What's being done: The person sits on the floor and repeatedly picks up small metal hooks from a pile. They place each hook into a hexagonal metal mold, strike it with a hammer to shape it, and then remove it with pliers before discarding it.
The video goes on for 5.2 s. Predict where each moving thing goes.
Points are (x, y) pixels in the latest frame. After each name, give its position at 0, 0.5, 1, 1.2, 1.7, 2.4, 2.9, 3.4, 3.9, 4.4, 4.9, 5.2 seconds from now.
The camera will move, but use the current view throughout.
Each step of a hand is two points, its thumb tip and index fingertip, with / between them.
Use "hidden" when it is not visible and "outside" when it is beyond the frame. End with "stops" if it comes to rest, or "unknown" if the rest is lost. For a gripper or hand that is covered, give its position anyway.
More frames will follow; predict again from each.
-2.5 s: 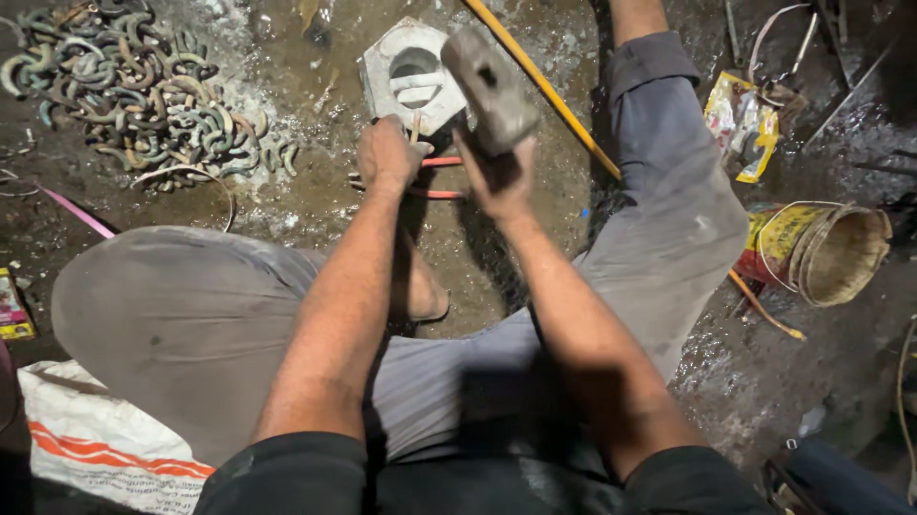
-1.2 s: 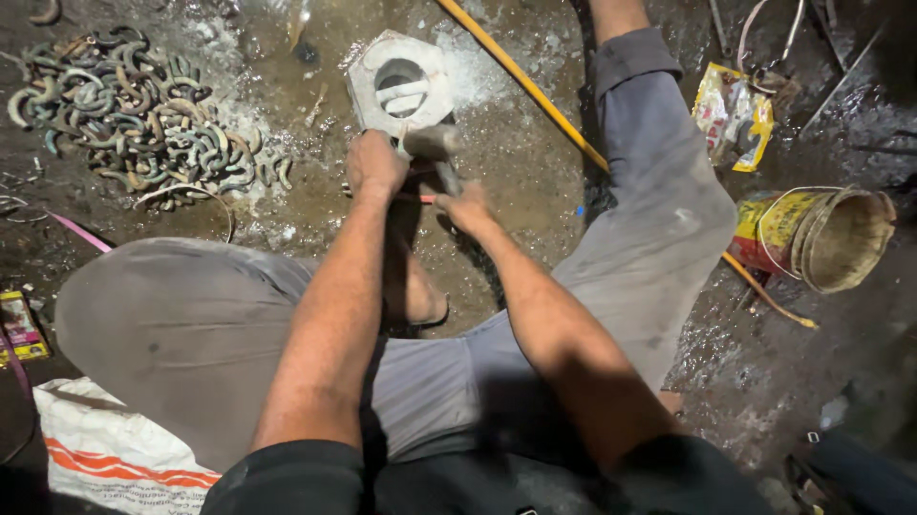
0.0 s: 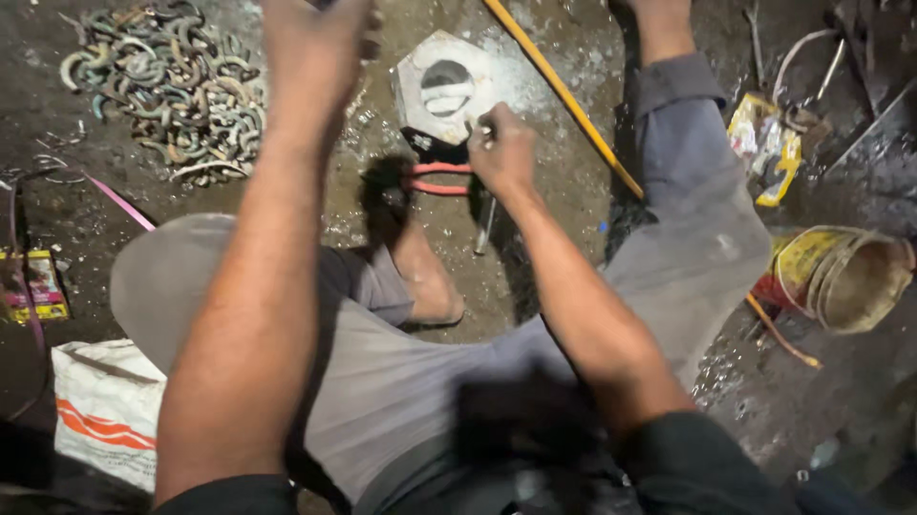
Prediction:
red-handled pliers: (427, 177) (427, 177) (427, 177) (427, 177) (413, 190) (442, 194) (468, 148) (468, 151) (470, 150) (450, 175) (464, 231) (475, 255)
short metal tube piece: (477, 132) (477, 134) (472, 127) (463, 135) (419, 40) (409, 35) (422, 41) (417, 42) (426, 40) (403, 49) (366, 46) (353, 45)
thin metal wire: hidden hidden hidden hidden hidden hidden hidden hidden hidden (419, 86) (409, 125) (410, 143)
left hand: outside (406, 22)/(393, 33) (429, 69)/(435, 59) (433, 111)/(453, 93) (430, 36)/(436, 41) (412, 14)/(425, 25) (434, 24)/(441, 32) (435, 33)/(434, 31) (445, 35)/(440, 41) (403, 14)/(412, 46) outside/(375, 27) (346, 7)/(359, 18)
right hand: (480, 120)/(485, 116) (474, 133)/(480, 128) (472, 122)/(482, 122) (466, 132)/(474, 130) (439, 202)/(448, 181) (456, 230)/(470, 220) (462, 188)/(468, 175) (462, 189)/(473, 182) (462, 188)/(464, 183) (442, 214)/(446, 224) (461, 269)/(462, 278) (471, 295)/(471, 302)

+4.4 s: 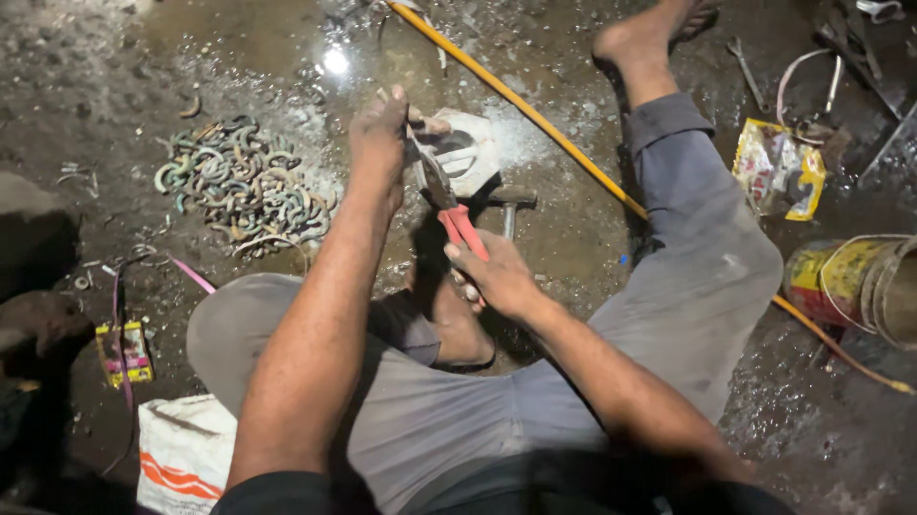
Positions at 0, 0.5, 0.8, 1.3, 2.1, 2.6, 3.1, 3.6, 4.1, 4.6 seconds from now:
red-handled pliers: (451, 215) (472, 262) (484, 283) (505, 325) (483, 237) (482, 135) (265, 177) (509, 239) (491, 295) (491, 295)
short metal tube piece: (400, 114) (372, 118) (363, 118) (316, 106) (262, 100) hidden hidden hidden (463, 148) (462, 166)
thin metal wire: (415, 143) (412, 177) (415, 192) (402, 210) hidden hidden hidden hidden hidden hidden
left hand: (396, 87)/(407, 111) (360, 82)/(378, 101) (354, 89)/(365, 96) (282, 83)/(296, 89) (291, 94)/(284, 93) (398, 116)/(395, 109) (335, 120)/(339, 105) (433, 142)/(437, 132) (430, 147)/(427, 115) (390, 119)/(370, 92)
right hand: (448, 251)/(455, 259) (472, 300)/(475, 308) (482, 323)/(485, 330) (512, 378)/(522, 381) (487, 274)/(493, 272) (458, 200)/(471, 193) (294, 223)/(244, 198) (490, 236)/(502, 224) (471, 157)/(476, 149) (463, 166)/(469, 164)

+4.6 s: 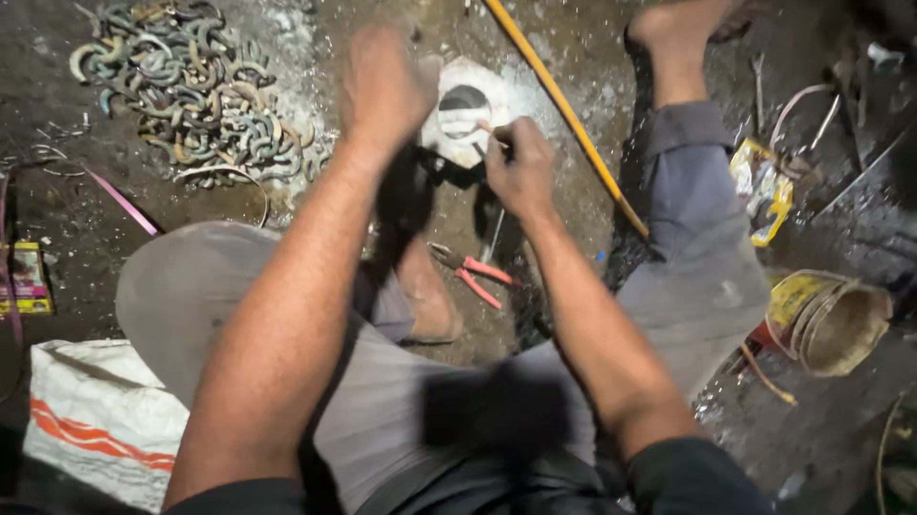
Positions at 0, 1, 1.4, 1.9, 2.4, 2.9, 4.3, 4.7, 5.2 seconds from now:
metal-handled hammer: (496, 229) (496, 229) (496, 229) (496, 229) (496, 229) (496, 229) (515, 142) (549, 91) (500, 112)
short metal tube piece: (490, 132) (490, 145) (497, 153) (500, 117) (512, 122) (502, 116) (424, 130) stops
left hand: (433, 59)/(416, 18) (435, 74)/(422, 54) (443, 103)/(431, 89) (495, 118)/(497, 107) (501, 130)/(517, 107) (479, 124)/(471, 112) (405, 134)/(407, 128) stops
right hand: (491, 132)/(499, 131) (493, 139)/(504, 136) (500, 153)/(510, 151) (503, 126)/(512, 124) (513, 130)/(527, 117) (524, 137)/(538, 125) (477, 158)/(474, 158) (512, 145)/(505, 166) (479, 151)/(493, 150)

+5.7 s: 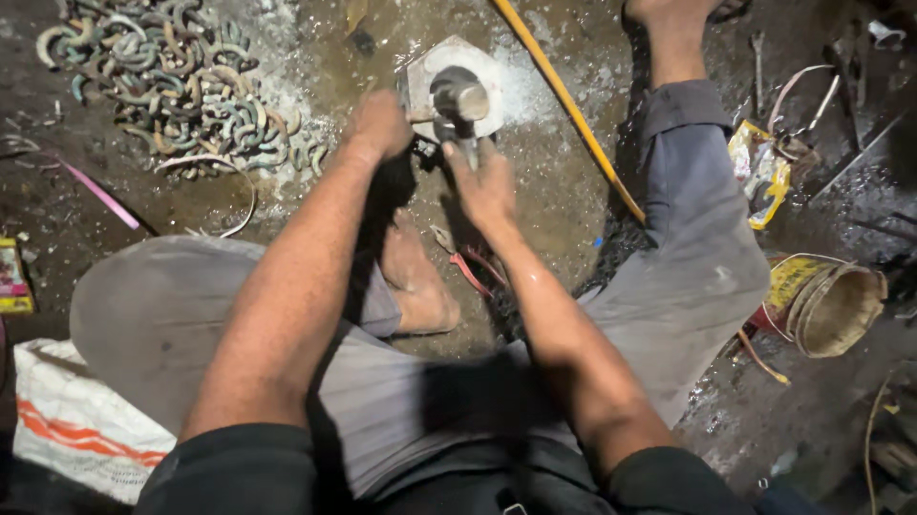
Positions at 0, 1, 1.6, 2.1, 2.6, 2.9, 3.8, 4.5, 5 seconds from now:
metal-handled hammer: (461, 109) (445, 135) (449, 136) (460, 124) (514, 136) (493, 104) (451, 126) (466, 123) (457, 138)
right hand: (449, 150)/(464, 156) (443, 157)/(462, 154) (435, 159)/(452, 160) (457, 155)/(472, 157) (478, 154)/(485, 156) (473, 145)/(488, 160) (444, 158)/(463, 158) (453, 164)/(472, 176) (446, 175)/(466, 172)

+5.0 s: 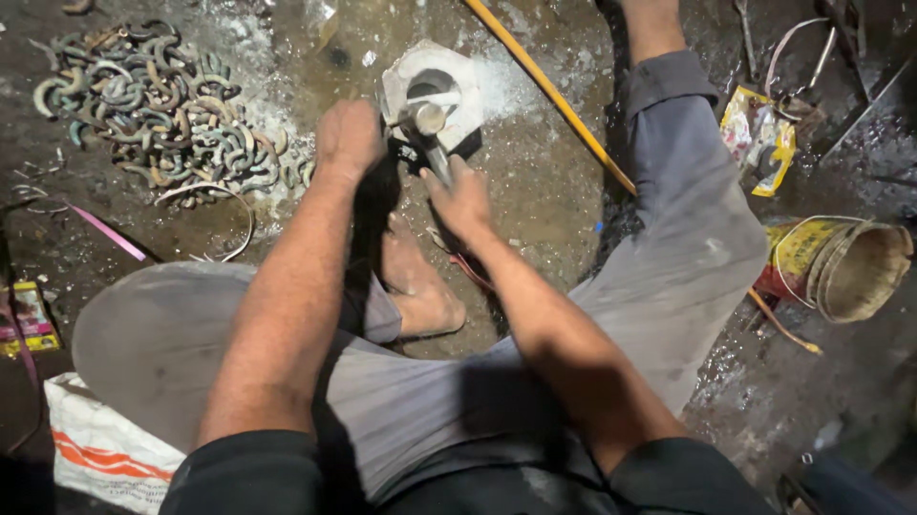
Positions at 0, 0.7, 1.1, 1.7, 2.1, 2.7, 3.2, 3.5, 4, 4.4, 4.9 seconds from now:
metal-handled hammer: (427, 132) (451, 227) stops
short metal tube piece: (390, 126) (457, 138) (451, 121) (445, 78) (444, 100) (442, 125) (438, 119) (446, 118) (444, 85) (449, 109) (430, 88)
left hand: (367, 125)/(367, 123) (448, 147)/(455, 170) (352, 97)/(340, 121) (366, 67)/(346, 67) (380, 74)/(361, 73) (386, 94)/(366, 88) (391, 110)/(373, 95) (394, 118)/(377, 106) (412, 114)/(400, 101) (436, 122)/(441, 93) (426, 101)/(414, 79)
right hand: (422, 170)/(443, 164) (461, 150)/(451, 147) (449, 125)/(456, 112) (437, 112)/(444, 107) (441, 106)/(449, 101) (439, 126)/(449, 121) (442, 130)/(456, 120) (441, 135)/(453, 125) (441, 120)/(458, 116) (450, 114)/(452, 99) (445, 108)/(452, 80)

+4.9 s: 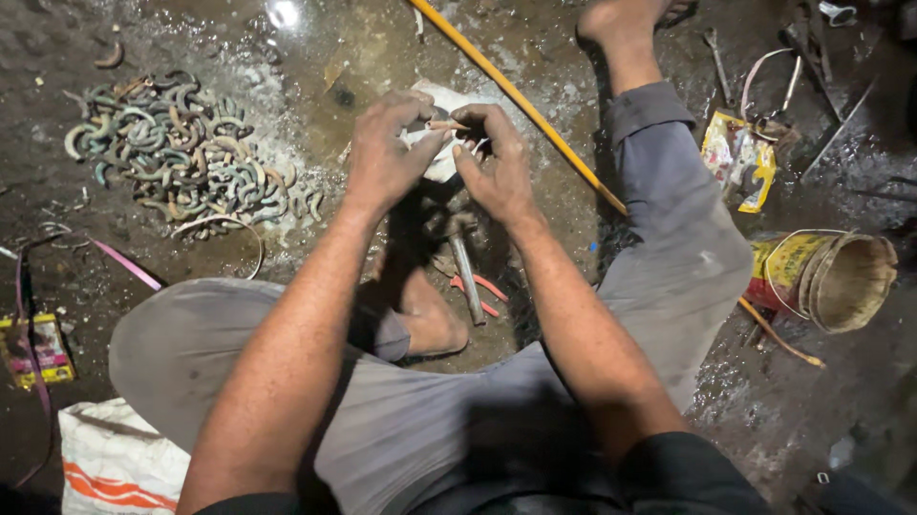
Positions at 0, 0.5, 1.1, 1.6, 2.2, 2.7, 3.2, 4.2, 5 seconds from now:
short metal tube piece: (446, 126) (468, 153) (442, 158) (436, 140) hidden hidden hidden hidden hidden
white sack with orange stripe: (122, 462) (122, 462) (122, 462) (122, 462) (122, 462) (176, 492) (168, 498) (148, 477) (167, 435)
left hand: (442, 137)/(432, 118) (436, 122)/(422, 123) (407, 110)/(394, 113) (427, 117)/(426, 127) (117, 333)/(118, 340) (165, 447)/(169, 442) (195, 428)/(194, 441) (134, 411)/(146, 418) (244, 235)/(231, 232)
right hand: (459, 143)/(465, 119) (454, 144)/(463, 133) (452, 148)/(461, 140) (442, 144)/(454, 139) (496, 189)/(499, 178) (485, 199)/(492, 193) (482, 206)/(489, 197) (480, 202)/(486, 198) (511, 227)/(511, 211)

